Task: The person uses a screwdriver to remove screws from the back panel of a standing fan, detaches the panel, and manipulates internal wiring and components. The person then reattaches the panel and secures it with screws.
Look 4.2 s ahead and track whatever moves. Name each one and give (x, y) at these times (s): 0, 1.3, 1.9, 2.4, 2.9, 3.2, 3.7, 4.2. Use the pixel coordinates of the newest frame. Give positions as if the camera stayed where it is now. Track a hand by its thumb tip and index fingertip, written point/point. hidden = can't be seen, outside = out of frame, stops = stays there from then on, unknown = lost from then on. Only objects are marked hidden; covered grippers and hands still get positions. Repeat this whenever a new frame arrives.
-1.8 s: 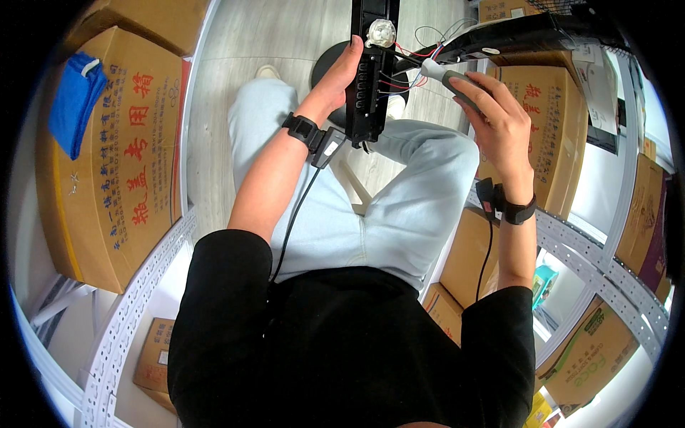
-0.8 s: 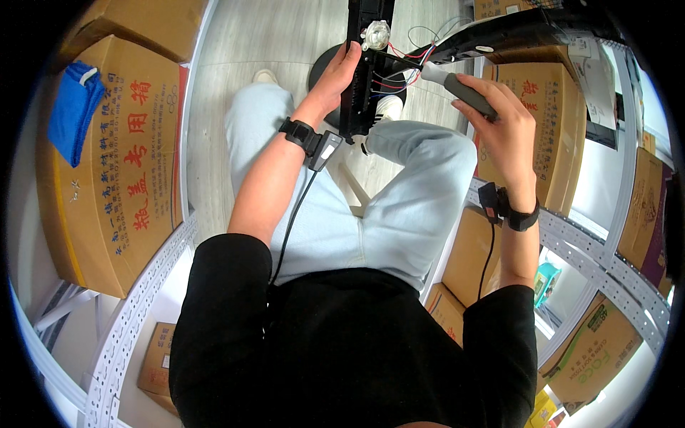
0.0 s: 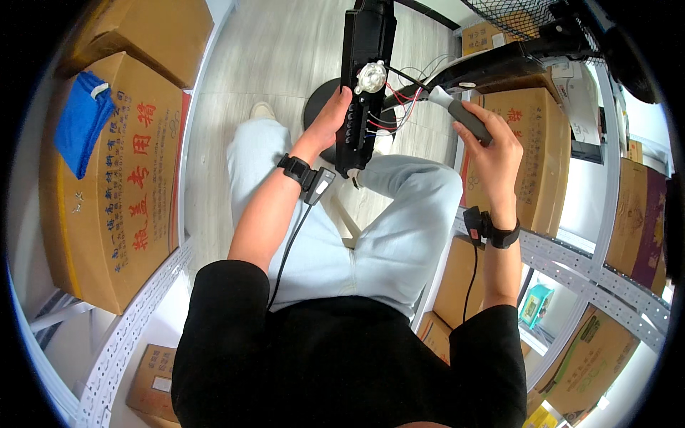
grey-handled screwdriver: (443, 98) (442, 88) (450, 88) (524, 188) (517, 157) (482, 104) (475, 96) (481, 107)
black fan control panel: (364, 88) (363, 83) (358, 81) (326, 66) (320, 28) (350, 36) (399, 47) (455, 66)
left hand: (345, 86)/(365, 85) (346, 81)/(369, 83) (345, 82)/(356, 77) (319, 67)/(324, 59) (325, 53)/(311, 39) (349, 66)/(340, 47) (384, 81)/(385, 56) (394, 87)/(394, 53)
right hand: (458, 124)/(467, 103) (477, 123)/(459, 102) (477, 121)/(470, 101) (530, 204)/(513, 189) (501, 157)/(505, 146) (462, 108)/(464, 90) (451, 94)/(453, 81) (457, 106)/(464, 95)

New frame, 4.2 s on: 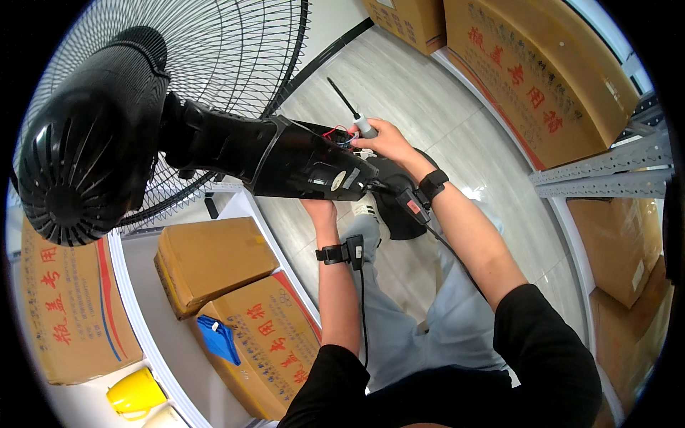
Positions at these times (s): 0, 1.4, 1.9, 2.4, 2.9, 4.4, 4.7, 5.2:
grey-handled screwdriver: (362, 124) (375, 125) (376, 129) (384, 141) (382, 128) (371, 131) stops
right hand: (352, 143)/(351, 133) (356, 142)/(370, 137) (357, 141)/(366, 138) (362, 138)/(365, 139) stops

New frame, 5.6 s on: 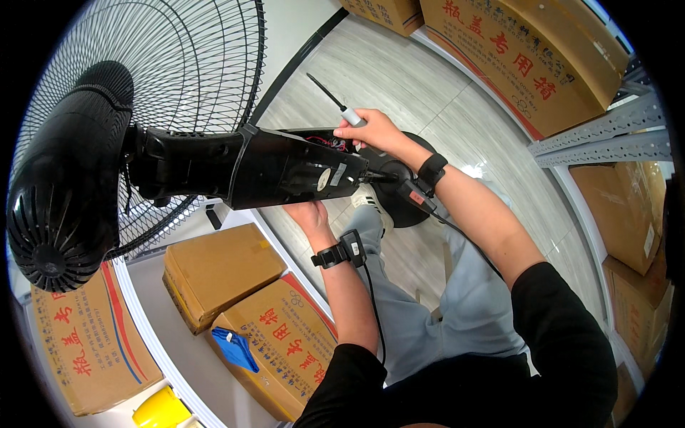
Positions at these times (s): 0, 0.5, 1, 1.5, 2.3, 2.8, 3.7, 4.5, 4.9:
grey-handled screwdriver: (350, 116) (343, 128) (348, 127) (374, 150) (382, 144) (382, 146) (383, 146) (385, 143) (390, 144)
black fan control panel: (308, 133) (304, 134) (308, 130) (298, 159) (311, 142) (312, 139) (317, 134) (321, 136) (327, 133)
black standing fan: (283, 171) (283, 171) (286, 161) (317, 133) (328, 116) (328, 113) (327, 111) (327, 113) (334, 112)
left hand: (300, 179)/(285, 167) (297, 180)/(285, 169) (299, 180)/(288, 170) (305, 176)/(289, 163) (312, 173)/(293, 156) (310, 173)/(295, 156) (306, 172)/(294, 155) (308, 169)/(295, 155) (310, 170)/(300, 154)
right hand: (335, 132)/(343, 130) (335, 143)/(339, 125) (340, 141)/(337, 136) (347, 139)/(347, 139) (355, 129)/(359, 135) (357, 128)/(360, 134) (360, 125)/(358, 128) (363, 123)/(359, 126) (364, 121)/(362, 125)

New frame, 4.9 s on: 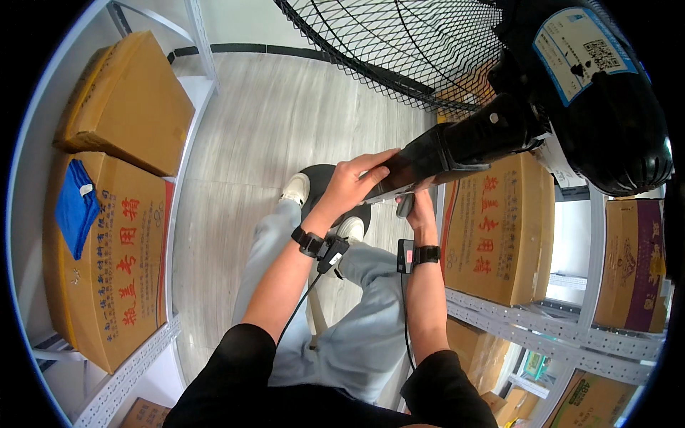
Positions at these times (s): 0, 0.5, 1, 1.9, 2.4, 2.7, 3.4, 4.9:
black standing fan: (433, 160) (443, 154) (437, 150) (439, 151) (441, 151) (441, 150) (441, 150) (451, 156)
left hand: (386, 168)/(393, 149) (378, 163)/(391, 145) (361, 185)/(370, 166) (353, 192)/(368, 167) (354, 192)/(367, 167) (354, 191)/(368, 165) (355, 190)/(366, 167) (378, 205)/(371, 171)

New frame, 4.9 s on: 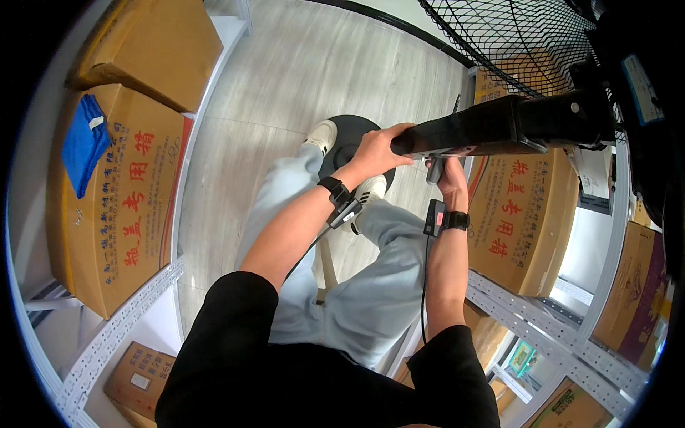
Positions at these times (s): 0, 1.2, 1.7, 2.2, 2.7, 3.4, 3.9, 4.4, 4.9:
grey-handled screwdriver: (436, 168) (500, 167) (480, 152) (478, 132) (459, 133) (444, 149) (422, 149) (416, 143) (403, 150)
black fan control panel: (444, 125) (445, 122) (456, 104) (456, 77) (472, 111) (466, 120) (442, 109) (410, 88) (399, 84)
black standing fan: (492, 128) (482, 125) (487, 114) (485, 102) (466, 105) (462, 117) (446, 107) (412, 83) (398, 74)
left hand: (412, 162)/(409, 126) (418, 160)/(418, 120) (458, 157)/(442, 86) (497, 108)/(464, 66) (474, 106)/(449, 62) (468, 111)/(444, 62) (477, 112)/(443, 63) (398, 94)/(386, 52) (397, 129)/(380, 81)
right hand: (444, 143)/(432, 143) (497, 160)/(488, 144) (471, 138)/(466, 141) (463, 121)/(460, 114) (446, 124)/(450, 108) (429, 149)/(432, 125) (412, 154)/(409, 127) (403, 149)/(404, 127) (393, 155)/(392, 131)

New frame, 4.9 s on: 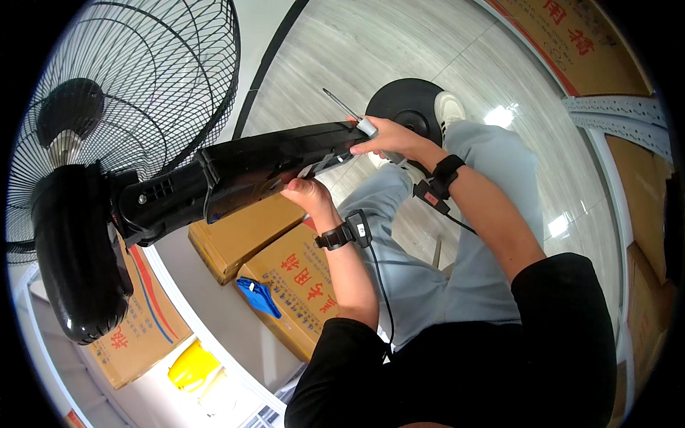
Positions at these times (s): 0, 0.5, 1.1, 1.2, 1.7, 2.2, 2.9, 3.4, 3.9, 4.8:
grey-handled screwdriver: (365, 126) (363, 124) (368, 126) (373, 119) (318, 116) (340, 109) (432, 130) (442, 124) (461, 121) (439, 131)
black fan control panel: (278, 142) (280, 141) (292, 124) (293, 118) (276, 113) (272, 148) (274, 141) stops
black standing fan: (254, 172) (256, 171) (271, 158) (271, 152) (262, 146) (275, 140) (268, 137) stops
left hand: (291, 190)/(279, 150) (294, 189)/(279, 152) (306, 178)/(308, 162) (307, 173)/(309, 156) (308, 157)/(293, 145) (303, 147)/(282, 128) (266, 221)/(266, 220) (287, 309)/(280, 314) (285, 314)/(283, 314) (285, 337)/(285, 337)
right hand: (352, 153)/(347, 124) (352, 150)/(345, 126) (355, 148)/(348, 119) (354, 145)/(347, 112) (296, 150)/(292, 118) (314, 134)/(309, 102) (414, 110)/(408, 94) (411, 113)/(408, 98) (437, 101)/(430, 87) (414, 112)/(405, 100)

